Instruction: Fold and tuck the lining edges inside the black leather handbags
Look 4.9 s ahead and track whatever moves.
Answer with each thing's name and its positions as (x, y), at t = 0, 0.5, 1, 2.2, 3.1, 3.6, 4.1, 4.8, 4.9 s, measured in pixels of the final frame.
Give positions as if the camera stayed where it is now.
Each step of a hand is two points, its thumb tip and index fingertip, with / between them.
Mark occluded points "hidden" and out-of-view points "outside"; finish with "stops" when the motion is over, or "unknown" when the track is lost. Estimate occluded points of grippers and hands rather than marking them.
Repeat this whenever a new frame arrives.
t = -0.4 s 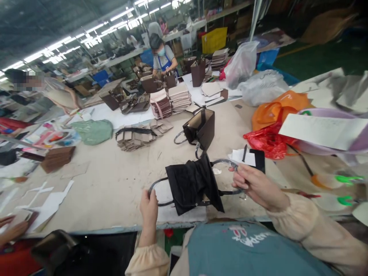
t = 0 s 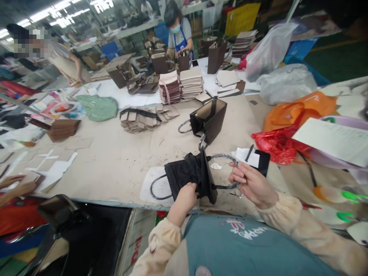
dark leather handbag with loose black lining: (193, 177) (198, 174) (197, 174) (199, 173) (186, 190) (187, 196) (187, 198) stops
left hand: (197, 193)/(200, 188) (218, 185)/(217, 184) (209, 193)/(212, 191) (181, 174)/(177, 166) (169, 187)/(164, 178) (168, 183)/(169, 177) (170, 183)/(172, 178) (173, 188)/(174, 184) (173, 188)/(174, 184)
right hand: (238, 164)/(233, 165) (245, 163)/(242, 165) (248, 161)/(245, 162) (221, 240)/(207, 229) (192, 187)/(188, 180) (173, 186)/(166, 181) (172, 183)/(171, 183) (173, 187)/(175, 187) (173, 187)/(176, 187)

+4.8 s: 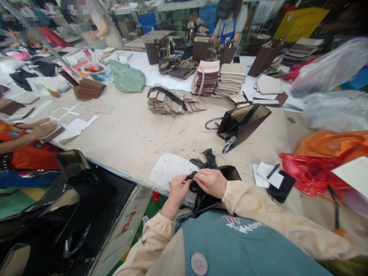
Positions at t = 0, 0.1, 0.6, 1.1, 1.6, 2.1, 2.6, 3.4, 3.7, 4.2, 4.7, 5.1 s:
right hand: (196, 179)/(196, 180) (196, 179)/(197, 180) (196, 181)/(195, 180) (196, 182)/(198, 182) (196, 180)/(199, 183) (197, 183)/(196, 178) (198, 183)/(199, 184) (198, 181)/(199, 183) (198, 181)/(199, 182) (200, 182)/(204, 180) (202, 177)/(206, 180) (203, 175)/(207, 178)

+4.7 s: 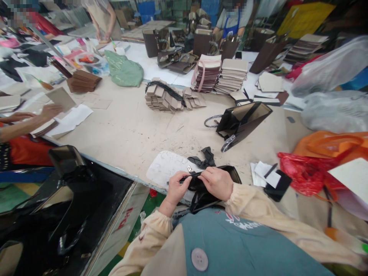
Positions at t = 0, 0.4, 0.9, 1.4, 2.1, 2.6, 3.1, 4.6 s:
dark leather handbag with loose black lining: (206, 195) (206, 195) (205, 195) (208, 192) (209, 190) (207, 189) (207, 189) (210, 187)
left hand: (190, 178)/(191, 178) (194, 177)/(196, 175) (194, 177)/(194, 178) (194, 175)/(197, 173) (195, 175)/(195, 176) (195, 173)/(194, 176) (195, 175)/(193, 176) (200, 169)/(199, 171)
right hand: (200, 176)/(204, 179) (201, 174)/(206, 177) (200, 175)/(204, 177) (205, 174)/(209, 177) (207, 171)/(211, 174) (206, 169)/(210, 172) (206, 169)/(210, 172) (212, 166)/(215, 168)

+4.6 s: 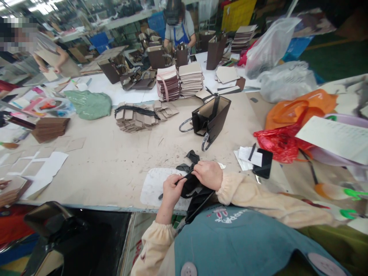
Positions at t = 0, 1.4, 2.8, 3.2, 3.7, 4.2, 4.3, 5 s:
left hand: (184, 179)/(184, 181) (187, 175)/(189, 176) (194, 172)/(194, 175) (193, 172)/(193, 174) (192, 174)/(193, 170) (187, 173)/(186, 176) stops
right hand: (193, 172)/(197, 173) (199, 167)/(202, 167) (205, 167)/(208, 167) (204, 166)/(208, 167) (205, 170)/(209, 171) (202, 170)/(207, 168) (201, 170)/(207, 168) (203, 165)/(207, 166)

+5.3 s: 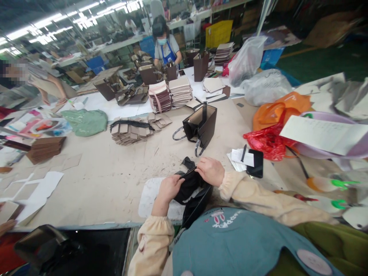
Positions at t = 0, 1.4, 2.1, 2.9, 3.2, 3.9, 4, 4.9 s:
left hand: (182, 179)/(181, 183) (190, 174)/(190, 167) (190, 175)/(192, 171) (193, 173)/(192, 177) (191, 172)/(190, 176) (193, 174)/(191, 178) (193, 174)/(191, 178) (195, 171)/(194, 173)
right hand: (196, 169)/(200, 170) (198, 169)/(201, 170) (198, 169)/(201, 169) (199, 170)/(203, 170) (200, 173)/(204, 171) (201, 168)/(204, 170) (201, 168)/(203, 169) (208, 172)/(208, 167)

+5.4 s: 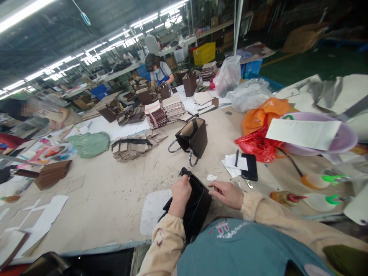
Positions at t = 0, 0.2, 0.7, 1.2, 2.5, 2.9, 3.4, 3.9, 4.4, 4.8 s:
dark leather handbag with loose black lining: (195, 204) (196, 204) (193, 206) (195, 205) (190, 194) (188, 199) (201, 207) (208, 202) (203, 200) (199, 199)
left hand: (188, 179)/(188, 182) (189, 179)/(189, 182) (177, 198)/(179, 198) (178, 197)/(179, 204) (167, 189)/(166, 201) (171, 204)/(173, 213) (198, 225)/(202, 240) (200, 199)/(197, 190) (189, 188)/(190, 191) (188, 186)/(188, 189)
right hand: (210, 191)/(209, 188) (211, 202)/(213, 204) (216, 218)/(219, 221) (201, 217)/(212, 226) (200, 176)/(203, 175) (206, 186)/(204, 180) (208, 181)/(207, 180) (210, 186)/(206, 184) (204, 184)/(202, 180) (202, 181)/(201, 180)

